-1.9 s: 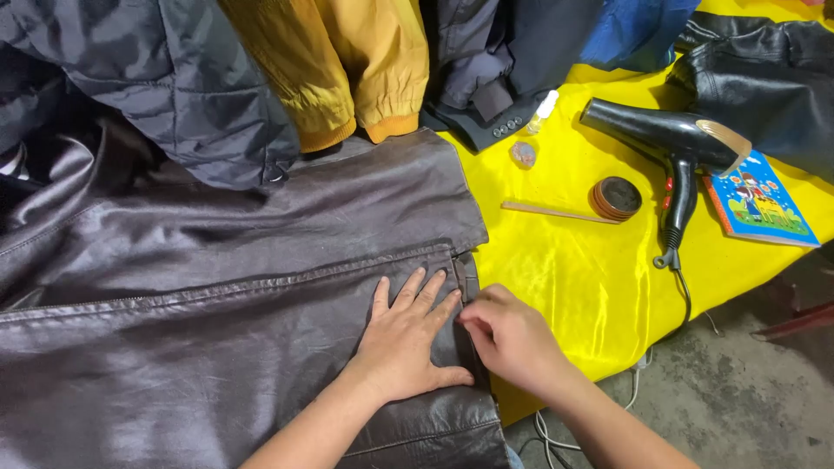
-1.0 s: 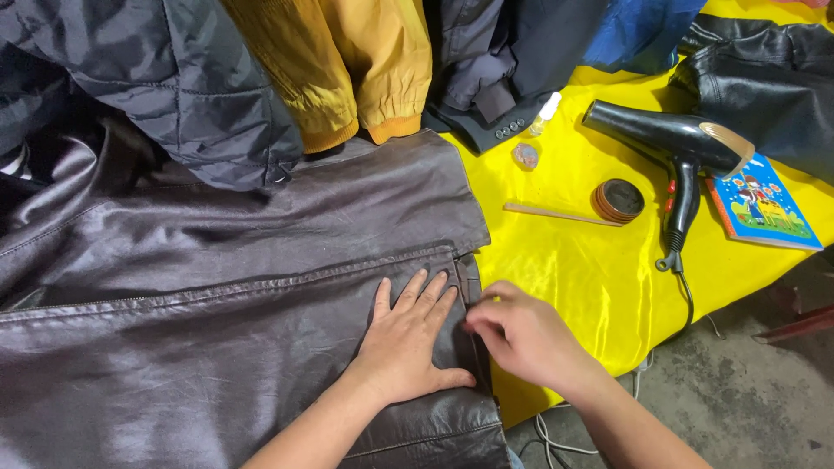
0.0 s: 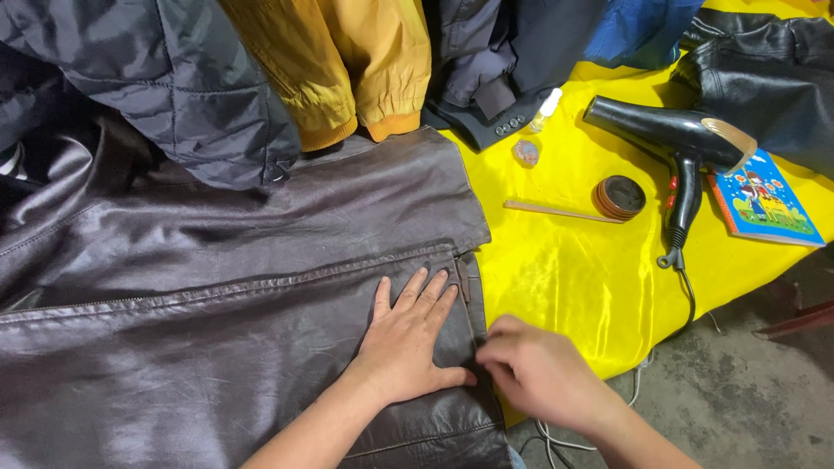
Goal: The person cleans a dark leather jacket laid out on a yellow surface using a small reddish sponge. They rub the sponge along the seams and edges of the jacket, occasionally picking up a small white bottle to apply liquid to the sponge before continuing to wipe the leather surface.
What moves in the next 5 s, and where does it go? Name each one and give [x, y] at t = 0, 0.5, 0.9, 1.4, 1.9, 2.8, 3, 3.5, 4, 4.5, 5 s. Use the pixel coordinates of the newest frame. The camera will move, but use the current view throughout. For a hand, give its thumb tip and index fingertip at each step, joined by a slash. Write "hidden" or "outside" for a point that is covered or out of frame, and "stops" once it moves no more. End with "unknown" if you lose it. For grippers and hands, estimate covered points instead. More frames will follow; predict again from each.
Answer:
small reddish sponge: [495, 366] [497, 369] [482, 343] [485, 334] [477, 322] [552, 307] [656, 182] [626, 188] [619, 194] stops
right hand: [491, 365]/[480, 368] [487, 368]/[478, 368] [473, 343]/[465, 339] [478, 352]/[469, 323] [472, 324]/[469, 321] [526, 311]/[520, 313] [642, 177]/[638, 172] [618, 182]/[620, 180] [610, 194]/[613, 184] [615, 182]/[616, 177] [611, 188]/[614, 179]

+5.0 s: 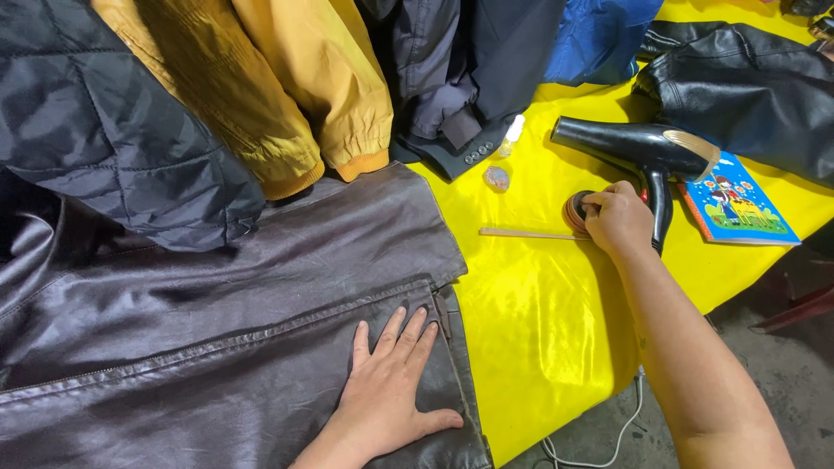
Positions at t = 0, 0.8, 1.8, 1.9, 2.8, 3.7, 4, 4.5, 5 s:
small reddish sponge: [592, 208] [552, 279] [483, 375] [481, 380] [472, 366] [489, 388] stops
right hand: [584, 206]/[586, 196] [542, 282]/[527, 279] [477, 404]/[471, 403] [477, 409]/[470, 410] [459, 368]/[460, 369] [472, 392]/[472, 386] [467, 394]/[465, 387] [468, 393]/[473, 394] [474, 394]/[470, 394]

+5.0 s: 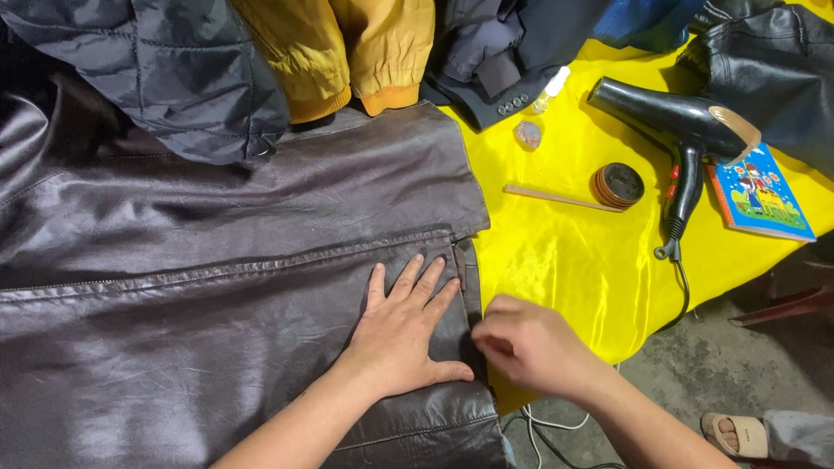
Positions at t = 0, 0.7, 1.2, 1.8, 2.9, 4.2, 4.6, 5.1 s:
small reddish sponge: [494, 344] [482, 311] [481, 291] [477, 297] [484, 310] [504, 344] [503, 324] [492, 329]
right hand: [481, 346]/[477, 345] [469, 312]/[464, 310] [470, 290]/[463, 288] [469, 296]/[463, 297] [472, 312]/[467, 308] [488, 354]/[481, 350] [486, 331]/[485, 320] [486, 346]/[478, 322]

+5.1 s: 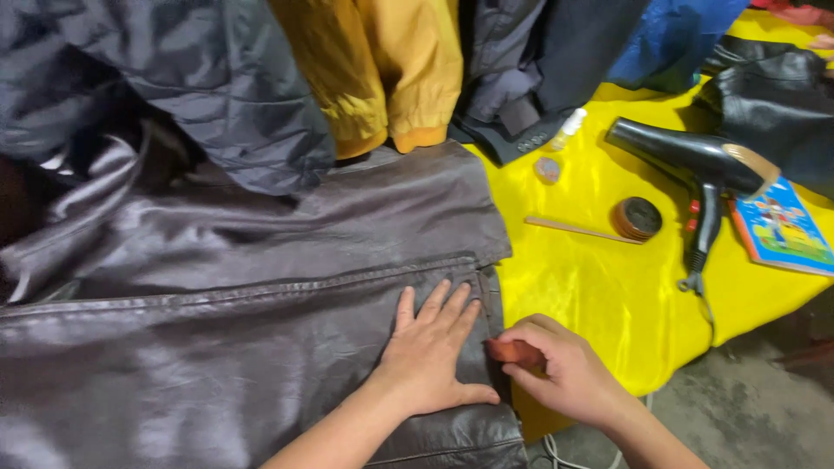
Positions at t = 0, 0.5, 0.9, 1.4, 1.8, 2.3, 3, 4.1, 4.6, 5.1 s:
small reddish sponge: [513, 352] [534, 335] [551, 328] [535, 274] [490, 284] [356, 306] [390, 313] [395, 320] [414, 335] [372, 384]
dark brown leather jacket: [237, 310] [237, 310] [237, 310] [267, 349] [234, 361] [92, 439] [77, 432] stops
left hand: [500, 400]/[476, 302] [504, 415]/[489, 323] [454, 419]/[440, 328] outside outside outside outside [343, 439]/[317, 386] [368, 443]/[343, 369] [374, 451]/[342, 371]
right hand: [508, 369]/[500, 345] [524, 349]/[517, 330] [537, 326]/[536, 316] [538, 263]/[528, 262] [491, 272]/[483, 269] [349, 295]/[354, 295] [386, 306]/[387, 298] [408, 306]/[405, 299] [405, 340]/[412, 314] [361, 393]/[358, 388]

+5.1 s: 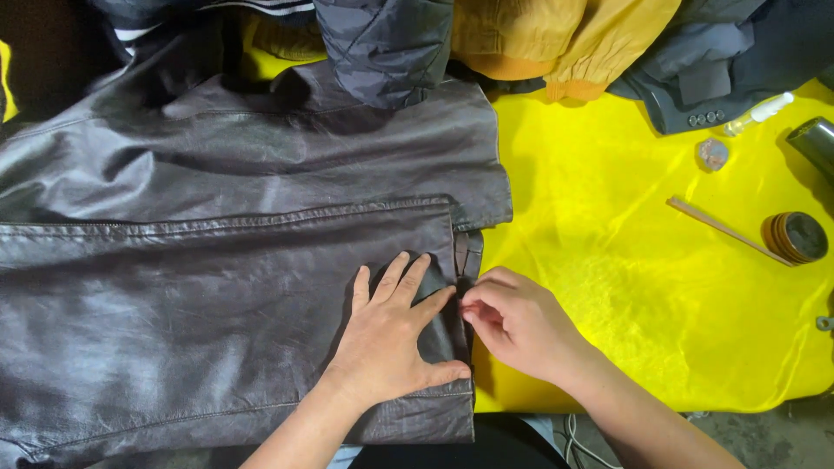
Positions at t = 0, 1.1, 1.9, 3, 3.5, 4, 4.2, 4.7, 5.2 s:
small reddish sponge: [480, 311] [483, 322] [475, 314] [482, 327] [480, 329] [478, 320] [487, 357] [479, 330] [474, 325]
right hand: [467, 315]/[465, 311] [472, 320]/[475, 315] [467, 323]/[459, 304] [473, 337]/[462, 319] [468, 331]/[459, 324] [467, 321]/[457, 316] [473, 361]/[462, 360] [471, 341]/[463, 315] [461, 338]/[454, 313]

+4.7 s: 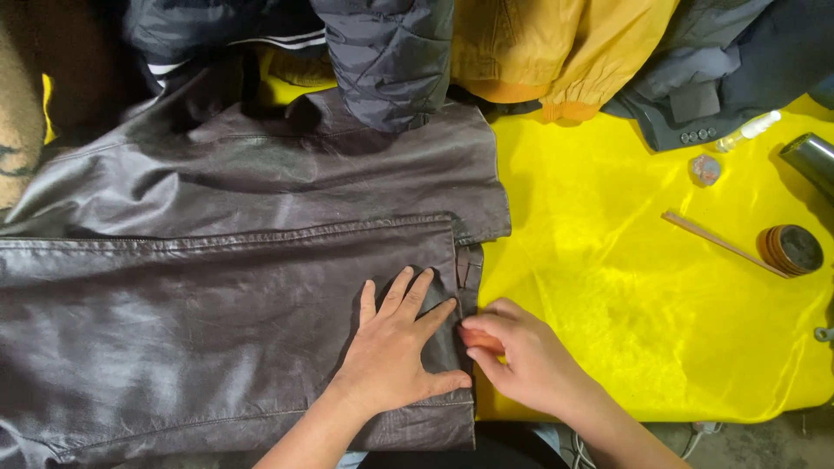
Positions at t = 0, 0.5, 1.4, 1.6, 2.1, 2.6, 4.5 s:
right hand: [472, 350]/[464, 324] [462, 347]/[455, 322] [471, 337]/[456, 327] [470, 341]/[458, 329] [464, 330]/[454, 310] [468, 352]/[457, 335] [480, 345]/[475, 325]

